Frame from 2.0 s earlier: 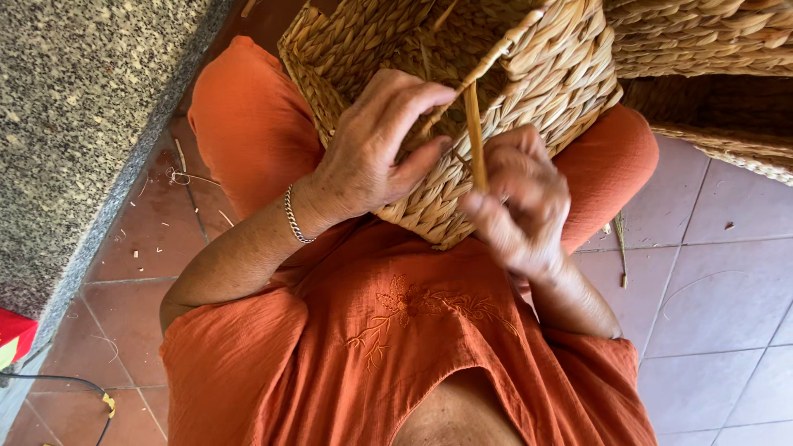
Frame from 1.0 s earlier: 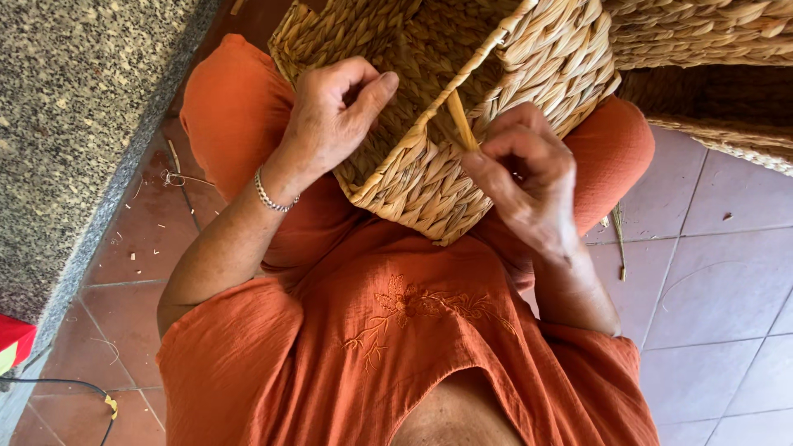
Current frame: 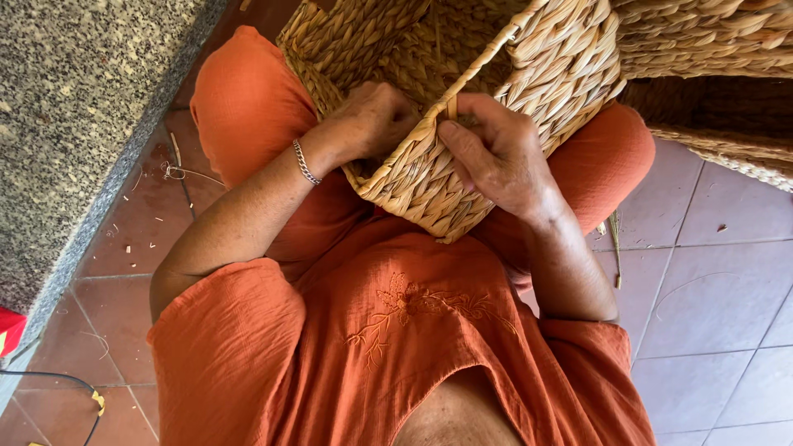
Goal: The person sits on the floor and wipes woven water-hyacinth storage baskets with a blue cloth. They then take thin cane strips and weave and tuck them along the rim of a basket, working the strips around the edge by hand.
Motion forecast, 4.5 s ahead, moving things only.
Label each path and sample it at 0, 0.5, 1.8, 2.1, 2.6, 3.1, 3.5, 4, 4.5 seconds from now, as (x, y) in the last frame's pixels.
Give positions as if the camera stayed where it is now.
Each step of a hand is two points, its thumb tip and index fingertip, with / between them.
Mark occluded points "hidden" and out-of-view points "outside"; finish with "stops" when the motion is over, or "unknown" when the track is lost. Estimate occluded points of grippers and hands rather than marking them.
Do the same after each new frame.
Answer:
thin cane strip: (452, 109) (433, 180) (450, 132) (453, 160) (233, 120) (447, 128) (441, 145) (439, 153) (451, 158)
left hand: (431, 115)/(407, 130) (443, 161)/(432, 114) (434, 135)/(426, 119) (436, 134)/(432, 110) (423, 102)/(425, 117) (425, 110)/(435, 131) (440, 123)/(428, 121) (441, 111)/(420, 122) (415, 148)/(408, 140)
right hand: (453, 127)/(444, 120) (401, 268)/(421, 262) (456, 147)/(470, 149) (467, 194)/(471, 205) (456, 168)/(446, 188) (452, 134)/(450, 119) (438, 156)/(454, 158) (439, 166)/(452, 177) (445, 188)/(465, 182)

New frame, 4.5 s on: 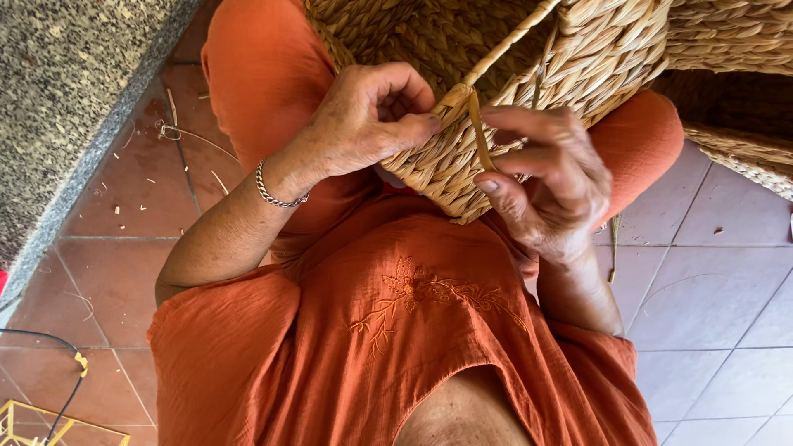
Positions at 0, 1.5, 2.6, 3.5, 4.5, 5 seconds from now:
woven water-hyacinth basket: (489, 68) (493, 60) (467, 42) (442, 67) (470, 83) (498, 93)
thin cane strip: (481, 139) (482, 106) (426, 106) hidden hidden (436, 109)
left hand: (435, 126)/(428, 117) (447, 121)/(448, 107) (393, 117)/(407, 105) (341, 101)/(353, 82) (383, 139)/(393, 119) (411, 96)/(418, 87)
right hand: (472, 170)/(493, 166) (478, 126)/(497, 121) (421, 143)/(423, 114) (375, 136)/(373, 128) (494, 156)/(477, 157) (472, 205)/(487, 193)

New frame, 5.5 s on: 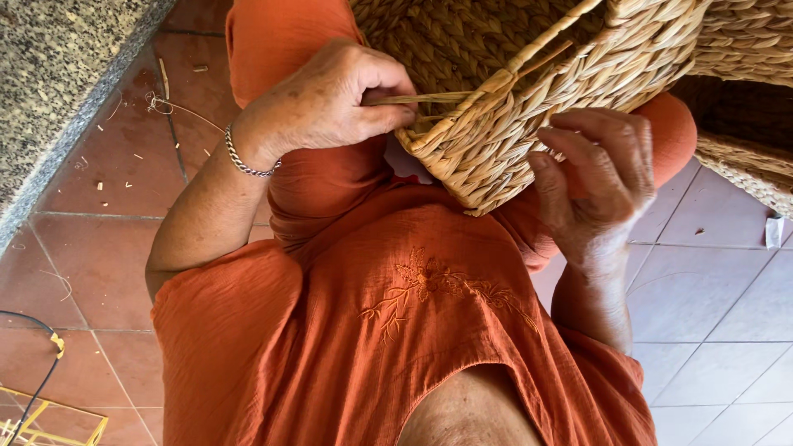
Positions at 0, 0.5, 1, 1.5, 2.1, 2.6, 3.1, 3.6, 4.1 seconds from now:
thin cane strip: (428, 98) (388, 73) (388, 79) (431, 110) (452, 108) (453, 116) (452, 122) (482, 143) (450, 144)
left hand: (409, 119)/(408, 106) (314, 56)/(327, 36) (340, 47)/(328, 43) (432, 101)/(412, 103) (443, 123)/(440, 112) (441, 124)/(450, 121) (444, 136)/(448, 123) (450, 147)/(449, 120) (488, 101)/(467, 106)
right hand: (526, 141)/(539, 132) (490, 141)/(504, 127) (488, 139)/(502, 126) (466, 155)/(455, 134) (456, 148)/(451, 129) (462, 136)/(460, 124) (465, 132)/(463, 134) (490, 166)/(510, 145) (444, 153)/(453, 154)

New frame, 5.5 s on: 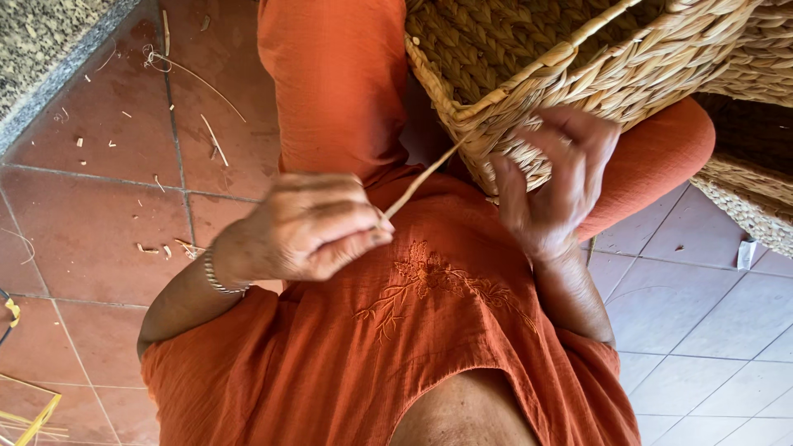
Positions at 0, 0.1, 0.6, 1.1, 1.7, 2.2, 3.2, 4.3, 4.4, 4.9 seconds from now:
woven water-hyacinth basket: (570, 56) (572, 49) (576, 41) (550, 25) (547, 20) (546, 19) (545, 19) (541, 21) (541, 23) (542, 29)
thin cane strip: (421, 180) (405, 160) (334, 161) (451, 140) (459, 143) (460, 145) (460, 143) (454, 151) (451, 151) (441, 157)
left hand: (391, 237)/(380, 233) (364, 209)/(345, 202) (329, 171)/(306, 121) (445, 101)/(453, 85) (443, 90)/(452, 76) (466, 103)/(465, 76) (463, 99)/(463, 75) (460, 104)/(453, 100) (456, 101)/(450, 93) (458, 98)/(455, 90)
right hand: (492, 146)/(521, 124) (485, 139)/(530, 106) (469, 119)/(505, 67) (499, 109)/(522, 65) (498, 101)/(525, 58) (493, 106)/(523, 57) (492, 107)/(520, 61) (482, 114)/(510, 74) (481, 115)/(509, 75) (481, 119)/(510, 83)

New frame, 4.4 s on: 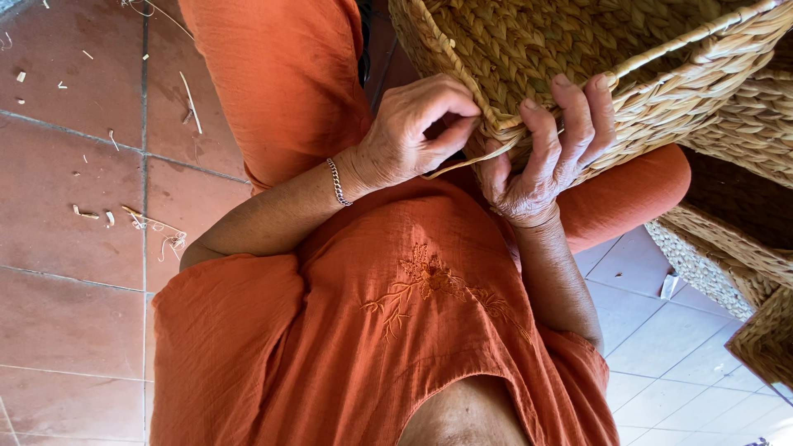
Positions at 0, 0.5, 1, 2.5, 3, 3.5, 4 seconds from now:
woven water-hyacinth basket: (567, 62) (567, 67) (571, 86) (564, 86) (565, 86) (578, 92) (580, 96)
thin cane strip: (461, 164) (451, 168) (458, 190) (466, 190) (453, 195) (484, 132) (518, 61)
left hand: (472, 117)/(471, 108) (475, 114)/(478, 106) (480, 145)/(483, 128) (483, 141)/(491, 131) (478, 149)/(481, 133) unknown
right hand: (497, 135)/(531, 103) (496, 139)/(530, 111) (486, 155)/(516, 147) (520, 144)/(519, 146) (499, 164)/(512, 149) (517, 142)/(509, 139) (560, 143)/(594, 127)

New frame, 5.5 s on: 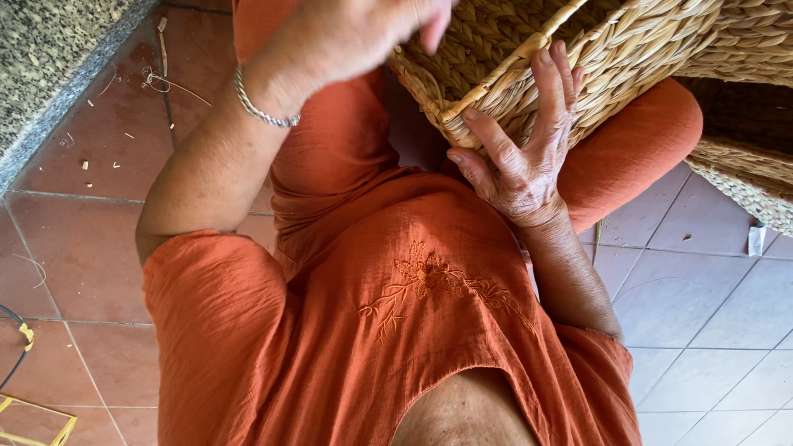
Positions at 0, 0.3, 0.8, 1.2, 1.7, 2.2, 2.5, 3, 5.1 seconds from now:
thin cane strip: hidden (461, 100) (464, 96) (465, 95) (470, 93) (553, 120) (557, 130) (564, 76) hidden
left hand: (438, 12)/(431, 26) (459, 96)/(459, 90) (456, 99)/(464, 86) (456, 103)/(456, 102) (459, 99)/(476, 70) (475, 128)/(492, 49) (476, 129)/(458, 102) (477, 123)/(451, 113) unknown
right hand: (445, 152)/(467, 111) (448, 144)/(471, 113) (448, 145)/(467, 112) (450, 144)/(469, 114) (469, 115)/(492, 96) (633, 132)/(635, 124) (789, 151)/(761, 139) outside/(729, 35) (471, 121)/(480, 105)

